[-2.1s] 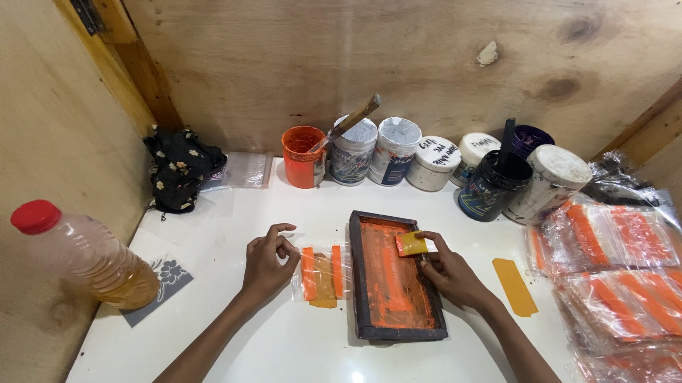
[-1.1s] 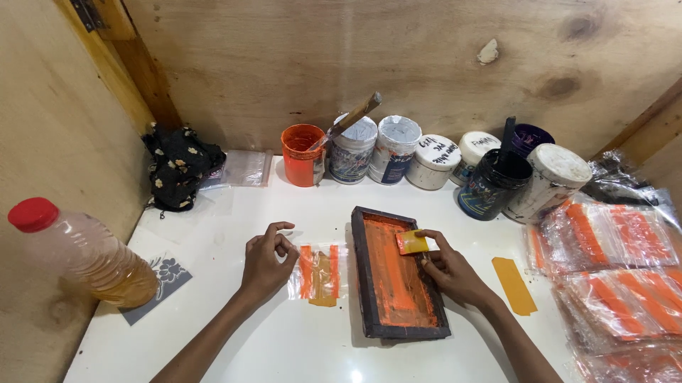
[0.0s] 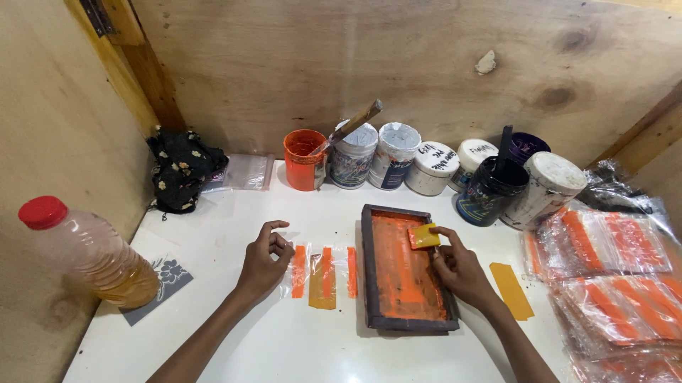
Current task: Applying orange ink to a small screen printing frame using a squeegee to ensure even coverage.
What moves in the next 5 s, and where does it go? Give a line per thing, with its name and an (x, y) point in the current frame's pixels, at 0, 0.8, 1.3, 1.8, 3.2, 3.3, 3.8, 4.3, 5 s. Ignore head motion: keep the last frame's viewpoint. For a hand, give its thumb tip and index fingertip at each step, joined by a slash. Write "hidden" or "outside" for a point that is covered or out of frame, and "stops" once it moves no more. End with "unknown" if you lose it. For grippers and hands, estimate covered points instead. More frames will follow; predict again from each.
left hand: (288, 248)/(288, 228) (288, 247)/(286, 228) (287, 246)/(285, 228) (287, 243)/(282, 228) (293, 253)/(299, 233) (287, 249)/(287, 227) (287, 248)/(286, 228) (349, 312)/(361, 288) (356, 331)/(369, 307)
right hand: (438, 257)/(431, 231) (432, 262)/(425, 235) (433, 262)/(426, 235) (432, 263)/(425, 236) (427, 260)/(429, 233) (426, 260)/(428, 233) (425, 261)/(428, 233) (431, 251)/(427, 236) (425, 238)/(417, 234)

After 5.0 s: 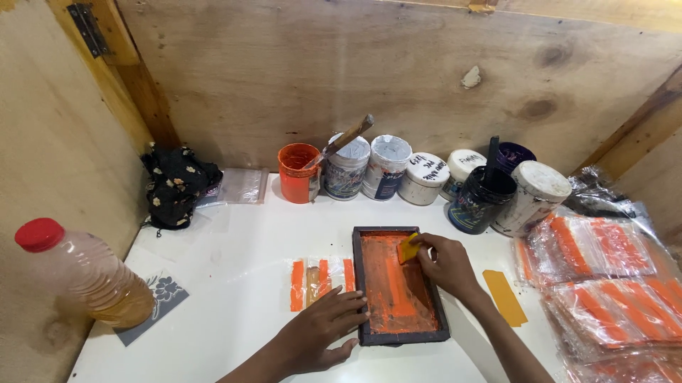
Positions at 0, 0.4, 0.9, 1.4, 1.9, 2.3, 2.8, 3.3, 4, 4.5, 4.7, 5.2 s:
small yellow squeegee: (408, 248) (405, 246) (418, 235) (409, 236) (404, 235) (388, 242) (385, 261) (391, 290) (395, 269) (385, 233) (384, 236) (385, 265)
right hand: (420, 247)/(412, 244) (405, 245)/(406, 244) (417, 242)/(417, 225) (405, 243)/(410, 231) (396, 245)/(406, 240) (390, 247)/(397, 254) (404, 266)/(384, 258) (414, 299)/(392, 285) (409, 273)/(401, 263) (395, 238)/(389, 232) (395, 241)/(388, 233) (406, 270)/(391, 263)

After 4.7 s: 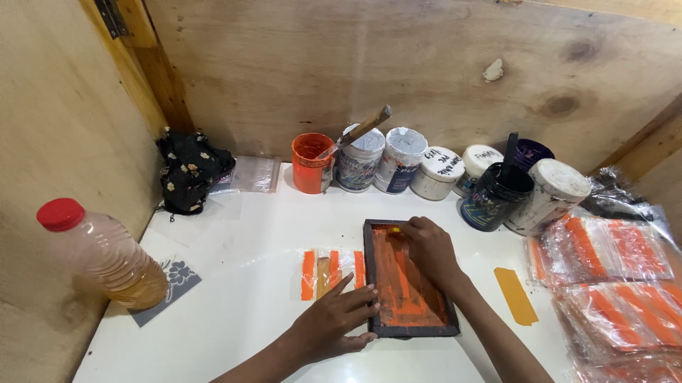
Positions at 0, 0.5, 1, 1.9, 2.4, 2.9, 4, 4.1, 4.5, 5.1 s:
small yellow squeegee: (394, 230) (395, 258) (401, 301) (428, 253) stops
left hand: (374, 337)/(378, 311) (372, 337)/(377, 312) (372, 337)/(377, 311) (289, 245)/(293, 235) (294, 253)/(294, 254) (297, 250)/(293, 252) (294, 254)/(295, 243) stops
right hand: (405, 235)/(399, 227) (415, 264)/(400, 257) (419, 307)/(408, 298) (438, 248)/(435, 237) (437, 249)/(436, 238) (434, 251)/(434, 238) (434, 269)/(430, 243) stops

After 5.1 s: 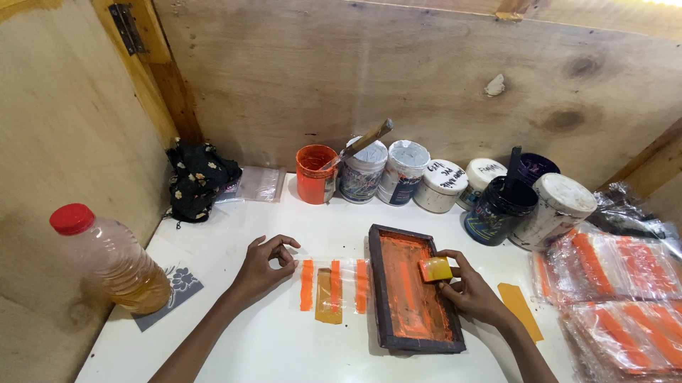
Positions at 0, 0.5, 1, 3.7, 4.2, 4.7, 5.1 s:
dark wooden screen printing frame: (416, 289) (418, 289) (445, 274) (412, 291) stops
small yellow squeegee: (435, 269) (435, 269) (458, 258) (433, 265) stops
clear plastic strip with orange stripes: (332, 285) (332, 285) (350, 288) (324, 284) stops
right hand: (440, 285)/(437, 257) (441, 284)/(438, 257) (462, 273)/(458, 246) (444, 282)/(438, 251) (443, 280)/(438, 250) (436, 269)/(438, 251) (434, 267)/(440, 248)

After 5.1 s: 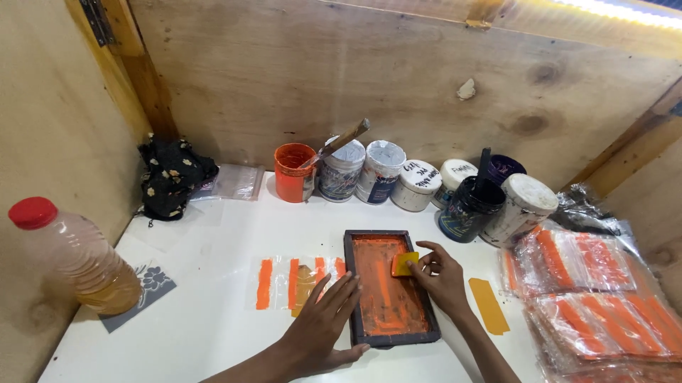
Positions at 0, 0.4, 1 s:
small yellow squeegee: (405, 264) (402, 250) (381, 237)
right hand: (410, 263)/(416, 245) (408, 251)/(408, 235) (386, 241)/(384, 233)

